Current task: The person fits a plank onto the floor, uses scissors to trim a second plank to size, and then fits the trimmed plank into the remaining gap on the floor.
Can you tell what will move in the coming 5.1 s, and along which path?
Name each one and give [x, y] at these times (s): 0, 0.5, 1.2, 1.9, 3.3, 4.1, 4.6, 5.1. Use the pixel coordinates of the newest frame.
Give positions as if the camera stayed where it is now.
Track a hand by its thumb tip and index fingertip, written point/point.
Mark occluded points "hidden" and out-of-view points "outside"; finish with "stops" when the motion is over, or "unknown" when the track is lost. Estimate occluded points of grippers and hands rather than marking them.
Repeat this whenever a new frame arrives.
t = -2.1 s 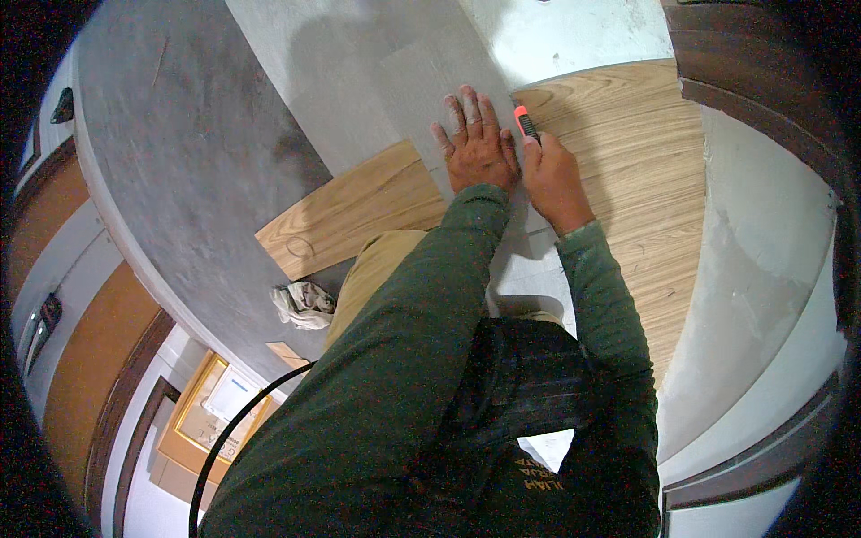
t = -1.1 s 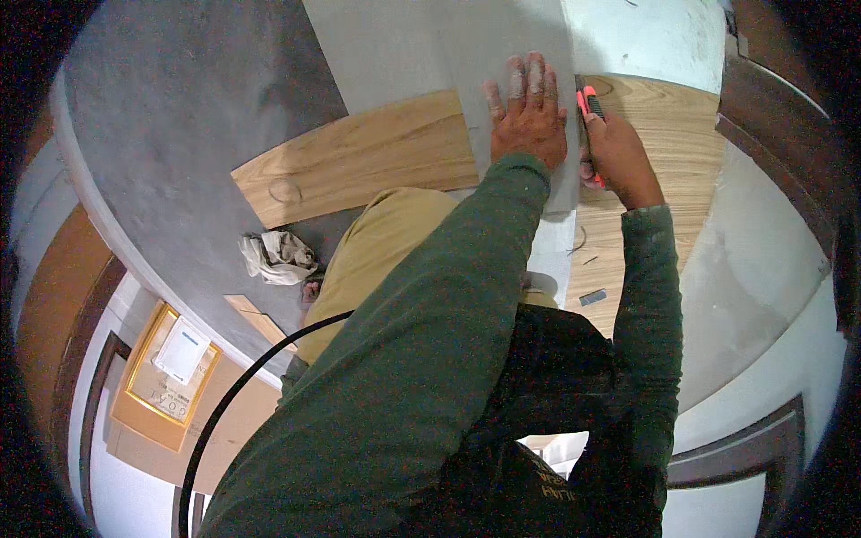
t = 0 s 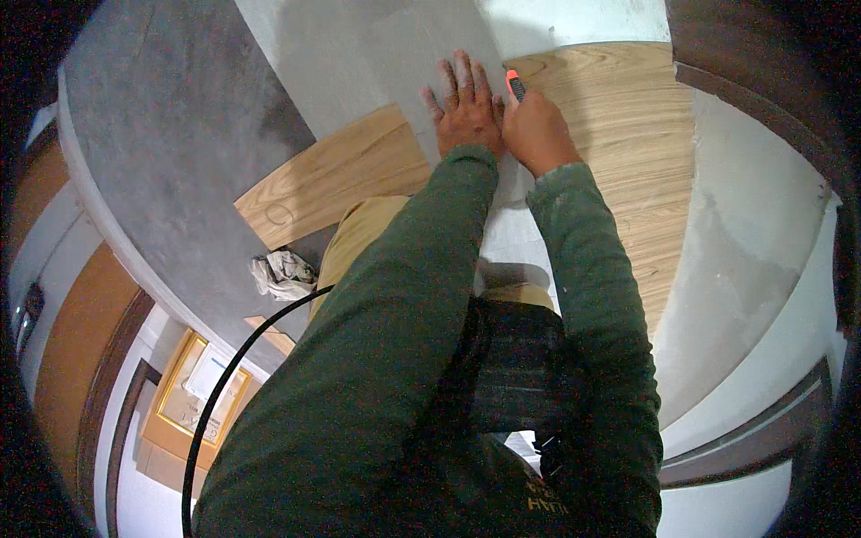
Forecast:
orange and black utility knife: [517, 87] [513, 89] [515, 92] [516, 111] [535, 171] [555, 219] [598, 244] [600, 250]
short gray plank piece: [430, 74] [426, 76] [427, 74] hidden [448, 113] [462, 108] stops
right hand: [505, 100]/[516, 109] [501, 102]/[517, 106] [505, 106]/[520, 105] [508, 123]/[524, 124] [529, 183]/[543, 186] [549, 230]/[560, 228] [586, 249]/[607, 242] [484, 180]/[537, 149]

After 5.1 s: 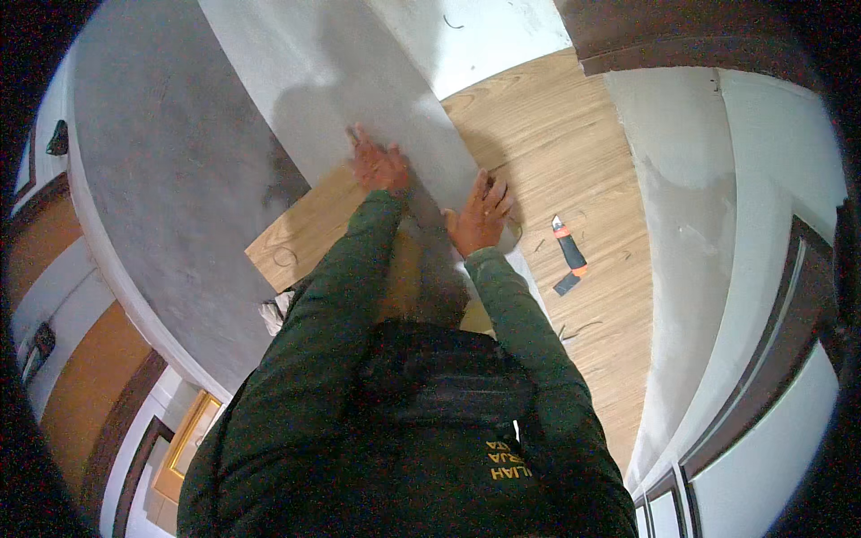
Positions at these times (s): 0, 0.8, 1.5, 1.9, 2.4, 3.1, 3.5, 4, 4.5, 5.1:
short gray plank piece: [428, 155] [600, 272] [580, 298] [585, 305] stops
notched wood-grain plank: [336, 208] [443, 152] [434, 161] [436, 152] [357, 213] [288, 534] outside outside [301, 536] [509, 374]
left hand: [397, 146]/[365, 125] [418, 143]/[396, 116] [408, 116]/[403, 114] [395, 119]/[391, 117] [311, 175]/[313, 167] [319, 366]/[319, 325] [297, 397]/[306, 367] [252, 464]/[272, 431] [309, 292]/[303, 244] [298, 173]/[291, 165]
right hand: [450, 207]/[487, 170] [602, 339]/[597, 337] [579, 318]/[585, 308] [561, 359]/[569, 350] [501, 268]/[523, 222] [555, 413]/[498, 429] [521, 395]/[488, 450] [456, 419]/[464, 458] [529, 388]/[485, 404] [561, 343]/[550, 320]

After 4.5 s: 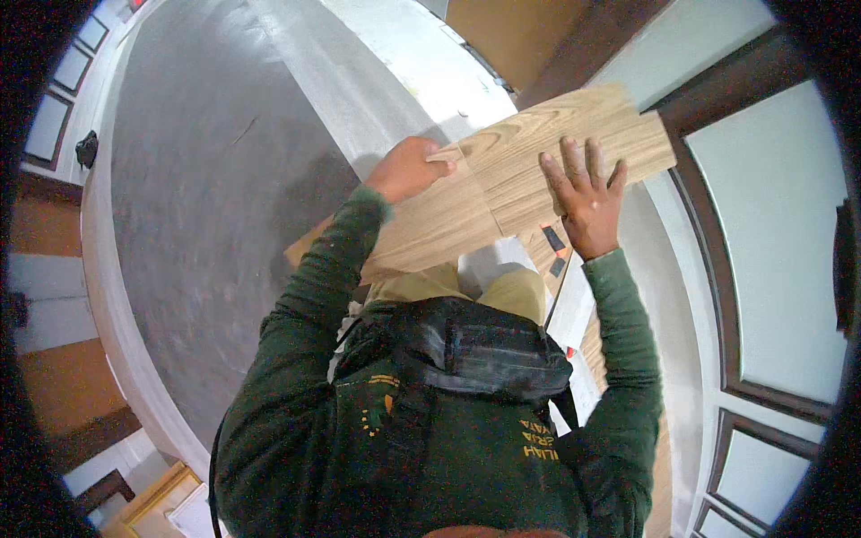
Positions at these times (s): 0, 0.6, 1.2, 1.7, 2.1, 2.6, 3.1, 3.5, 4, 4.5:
notched wood-grain plank: [504, 182] [552, 234] [410, 198] [357, 214] [370, 205] [372, 208] [374, 206] [377, 199] [408, 183] [489, 170]
wood-grain plank offcut: hidden [344, 247] [333, 206] stops
left hand: [448, 167]/[434, 161] [359, 203]/[349, 201] [380, 207]/[383, 207] [337, 231]/[329, 226] [352, 219]/[348, 215] [352, 225]/[348, 222] [354, 223]/[350, 221] [356, 215]/[352, 214] [385, 192]/[382, 188] [464, 162]/[467, 159]
right hand: [565, 187]/[550, 150] [573, 257]/[561, 227] [499, 218]/[504, 201] [499, 196]/[502, 201] [481, 215]/[481, 213] [483, 199]/[485, 201] [482, 195]/[487, 198] [498, 198]/[499, 201] [474, 256]/[468, 248] [512, 219]/[519, 205]

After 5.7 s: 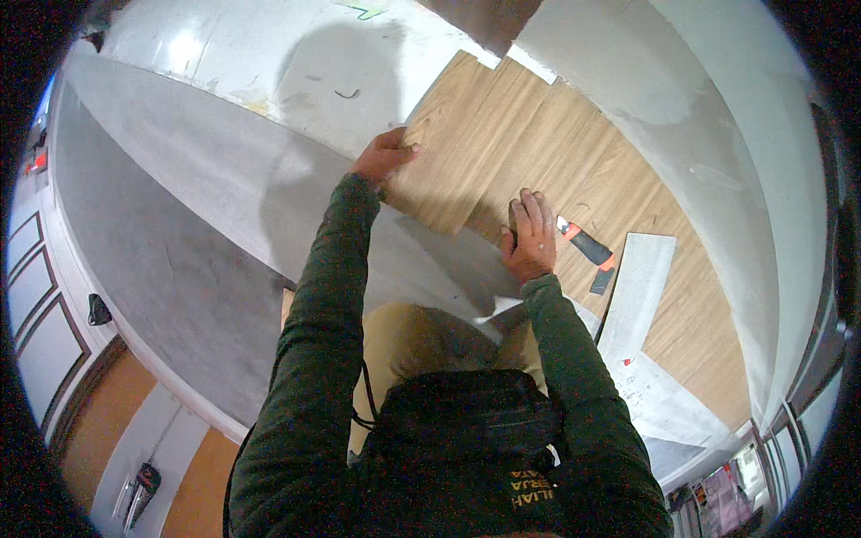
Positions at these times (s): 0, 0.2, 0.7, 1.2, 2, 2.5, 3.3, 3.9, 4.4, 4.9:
notched wood-grain plank: [461, 141] [463, 141] [465, 135] [473, 131] [467, 143] [468, 134] [463, 112] [467, 114] stops
left hand: [418, 151]/[420, 137] [420, 152]/[421, 140] [417, 140]/[409, 113] [422, 131]/[416, 108] [452, 153]/[414, 128] [455, 145]/[427, 114] [459, 134]/[437, 100] [455, 138]/[439, 101] [459, 126]/[423, 94] [462, 126]/[423, 94]

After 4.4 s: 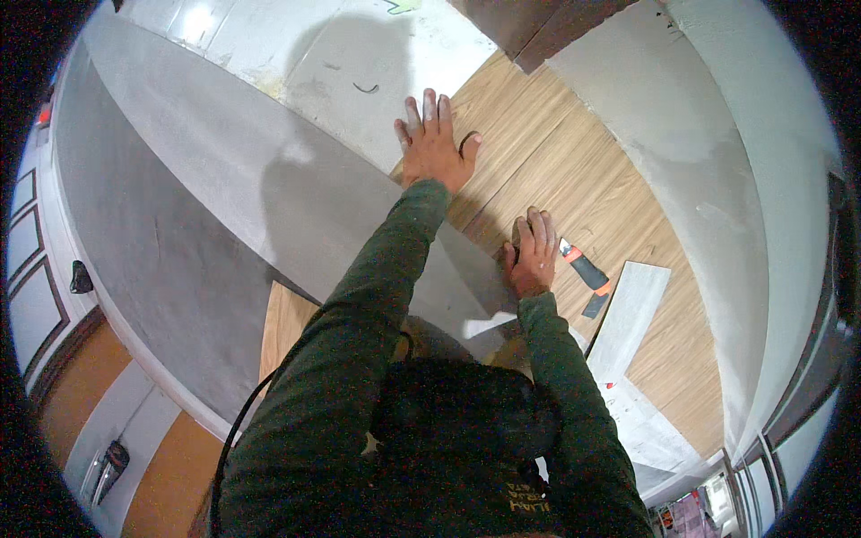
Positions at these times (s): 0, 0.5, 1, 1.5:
left hand: [475, 136]/[443, 98] [477, 137]/[443, 99] [483, 195]/[455, 154] [474, 167]/[415, 128]

